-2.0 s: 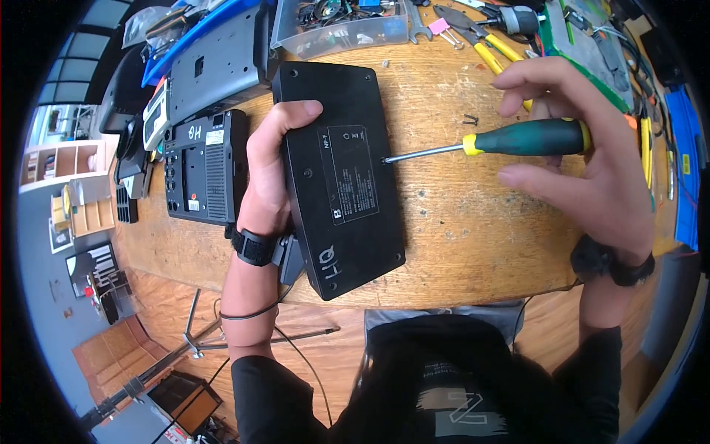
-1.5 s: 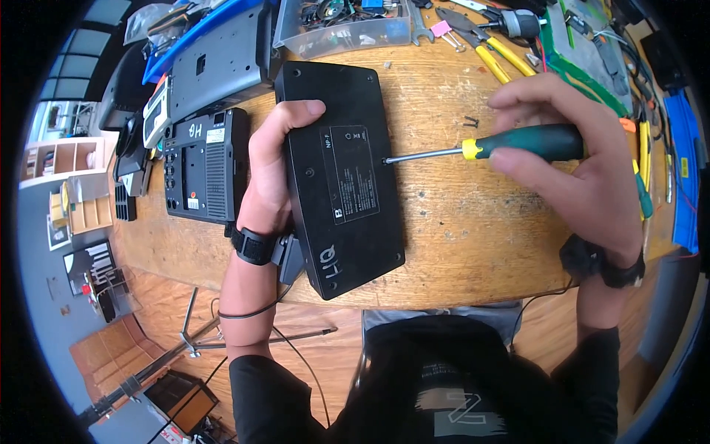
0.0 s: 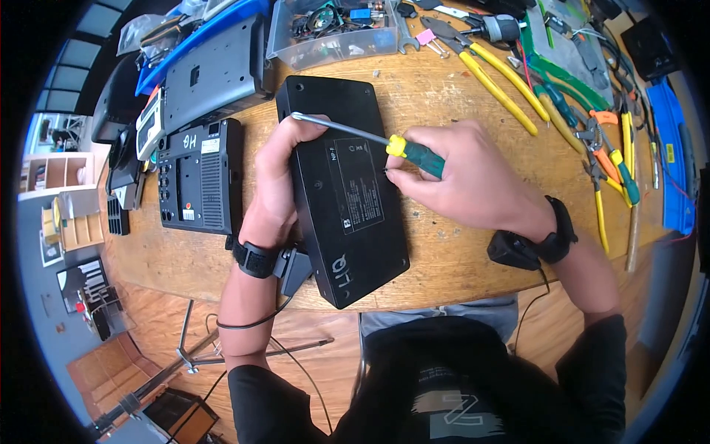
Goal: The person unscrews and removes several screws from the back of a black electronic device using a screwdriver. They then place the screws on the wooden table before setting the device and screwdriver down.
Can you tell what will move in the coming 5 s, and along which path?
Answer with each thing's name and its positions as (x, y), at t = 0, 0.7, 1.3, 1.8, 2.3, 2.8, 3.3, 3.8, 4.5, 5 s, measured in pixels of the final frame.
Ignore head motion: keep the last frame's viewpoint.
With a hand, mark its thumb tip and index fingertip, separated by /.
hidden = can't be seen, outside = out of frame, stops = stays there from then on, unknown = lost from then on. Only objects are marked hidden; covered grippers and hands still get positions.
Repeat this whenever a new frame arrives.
green and yellow screwdriver: (394, 145) (469, 79) (465, 88) (475, 72) (497, 89) (485, 94) (483, 99) (485, 103) (487, 93) (486, 92)
small black screw: (386, 170) (455, 110) (454, 116) (446, 109) stops
small black screw: (367, 91) (367, 91) (367, 91) (367, 91) (367, 91) (367, 91) (392, 110) stops
left hand: (306, 121)/(335, 120) (315, 121)/(348, 117) (306, 120)/(346, 116) (307, 122)/(348, 121) (310, 125)/(353, 124) (327, 138)/(363, 125) (323, 138)/(359, 127) (332, 139)/(359, 129) stops
right hand: (398, 175)/(403, 165) (470, 107)/(484, 114) (466, 111)/(477, 112) (486, 89)/(481, 76) (520, 72)/(510, 72) (507, 77)/(500, 82) (507, 77)/(504, 88) (498, 115)/(498, 88) (508, 80)/(499, 13) (496, 49)/outside

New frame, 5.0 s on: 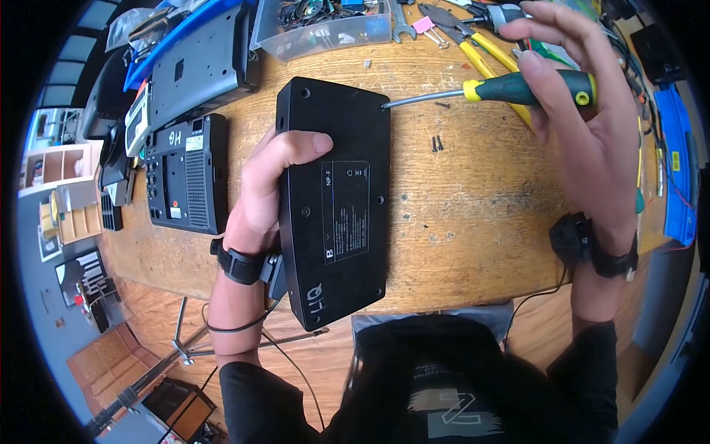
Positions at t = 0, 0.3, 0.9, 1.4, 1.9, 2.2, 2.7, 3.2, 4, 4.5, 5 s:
green and yellow screwdriver: (488, 90) (488, 92) (490, 100) (490, 95) (486, 111) (479, 105) (414, 72) (390, 74) (454, 90) (471, 60) (483, 167)
small black screw: (384, 107) (382, 106) (384, 106) (383, 106) (386, 104) (383, 100) (381, 102) (378, 108) (439, 116) (439, 122) (439, 122)
right hand: (501, 41)/outside (514, 73)/outside (529, 106)/(527, 32) (524, 72)/(512, 5) (511, 121)/(500, 90) (497, 113)/(500, 95) (407, 109)/(425, 97) (384, 112)/(398, 99) (450, 118)/(462, 107) (499, 99)/(480, 52) (531, 167)/(539, 120)

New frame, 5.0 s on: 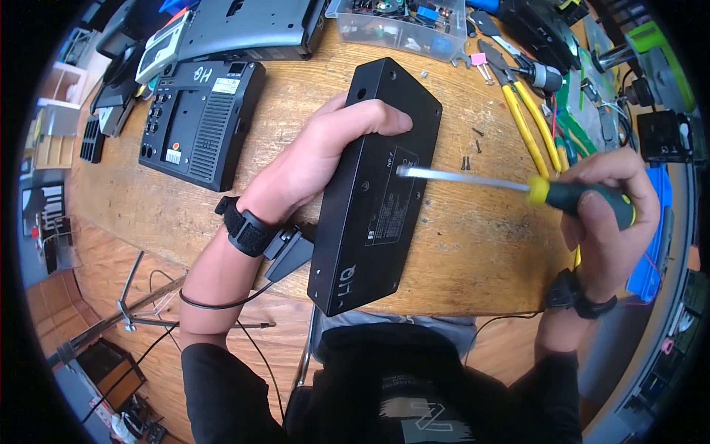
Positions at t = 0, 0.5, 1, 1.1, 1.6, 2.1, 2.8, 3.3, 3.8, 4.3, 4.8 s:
green and yellow screwdriver: (532, 190) (494, 201) (493, 207) (493, 211) (494, 223) (499, 212) (502, 213) (503, 205) (503, 208) (499, 202) (490, 179)
right hand: (571, 197)/(579, 168) (528, 203)/(545, 190) (542, 220)/(548, 199) (548, 234)/(551, 204) (534, 263)/(581, 184) (553, 238)/(597, 142) (557, 242)/(604, 142) (561, 241)/(604, 134) (572, 244)/(597, 143) (551, 242)/(562, 174) (483, 202)/(504, 184)

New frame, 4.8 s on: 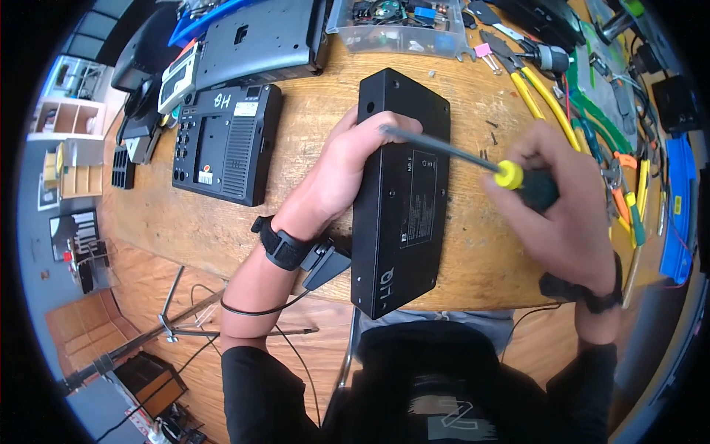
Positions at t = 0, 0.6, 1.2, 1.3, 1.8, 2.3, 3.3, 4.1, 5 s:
black electronic device: (402, 194) (406, 194) (414, 196) (413, 198) (402, 197) (403, 200) (403, 192) (403, 189) (413, 169)
green and yellow screwdriver: (499, 171) (408, 210) (399, 216) (401, 209) (509, 135) (516, 132) (532, 118) (535, 118) (544, 143)
left hand: (398, 127)/(413, 132) (395, 126)/(409, 130) (417, 146)/(422, 157) (416, 150)/(421, 158) (393, 131)/(406, 127) (395, 124)/(420, 128) (401, 116)/(426, 128) (400, 114)/(428, 129) (420, 119)/(430, 100)
right hand: (495, 194)/(512, 174) (435, 220)/(427, 194) (428, 221)/(436, 197) (432, 216)/(442, 195) (512, 155)/(516, 147) (511, 148)/(515, 139) (514, 131)/(518, 125) (518, 132)/(525, 133) (519, 145)/(529, 148)

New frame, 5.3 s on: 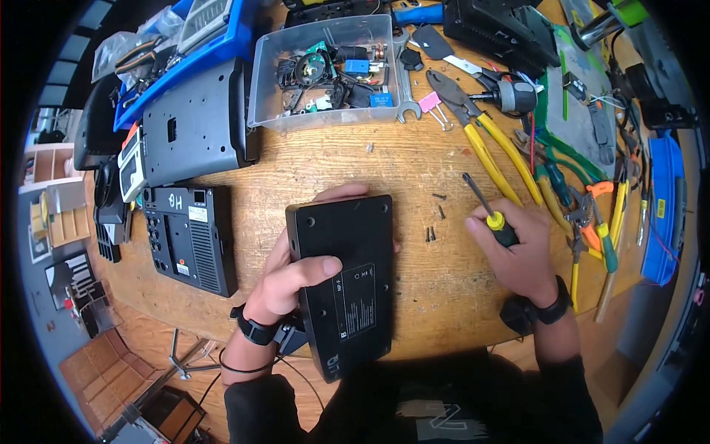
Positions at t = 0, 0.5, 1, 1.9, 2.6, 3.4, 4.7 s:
black electronic device: (344, 286) (347, 287) (347, 290) (357, 296) (358, 304) (360, 306) (241, 335)
green and yellow screwdriver: (494, 218) (490, 216) (487, 212) (488, 212) (490, 212) (486, 195) (357, 295)
left hand: (340, 268)/(365, 187) (340, 263)/(358, 183) (333, 259)/(356, 181) (335, 263)/(366, 187) (334, 261)/(380, 204) (339, 263)/(377, 202) (152, 292)/(187, 187)
right hand: (466, 223)/(478, 218) (465, 226)/(477, 219) (467, 225)/(480, 221) (480, 239)/(495, 226) (490, 236)/(501, 229) (481, 224)/(485, 215) (380, 299)/(383, 287)

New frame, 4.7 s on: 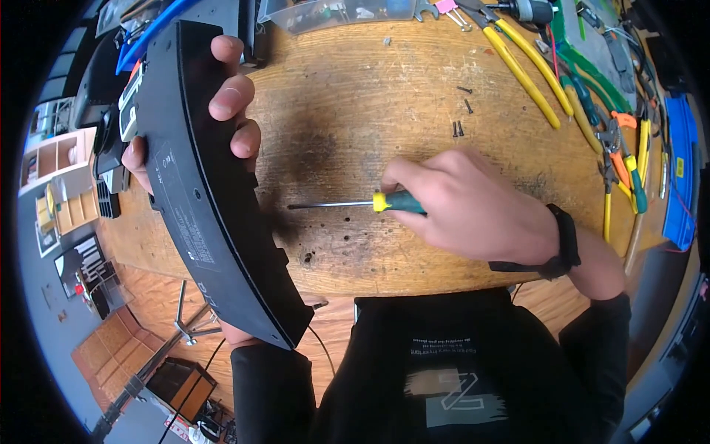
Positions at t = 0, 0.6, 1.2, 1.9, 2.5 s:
black electronic device: (211, 194) (274, 171) (376, 166) (405, 167) (416, 170)
green and yellow screwdriver: (375, 202) (471, 93) (493, 77) (510, 90) (512, 110)
small black screw: hidden hidden (480, 99) (489, 114) hidden
left hand: (122, 170)/(187, 37) (153, 123)/(282, 26) (327, 82)/(379, 71) (364, 97)/(338, 55) outside
right hand: (403, 207)/(405, 191) (475, 123)/(479, 119) (493, 107)/(496, 105) (513, 112)/(524, 103) (519, 143)/(533, 127)

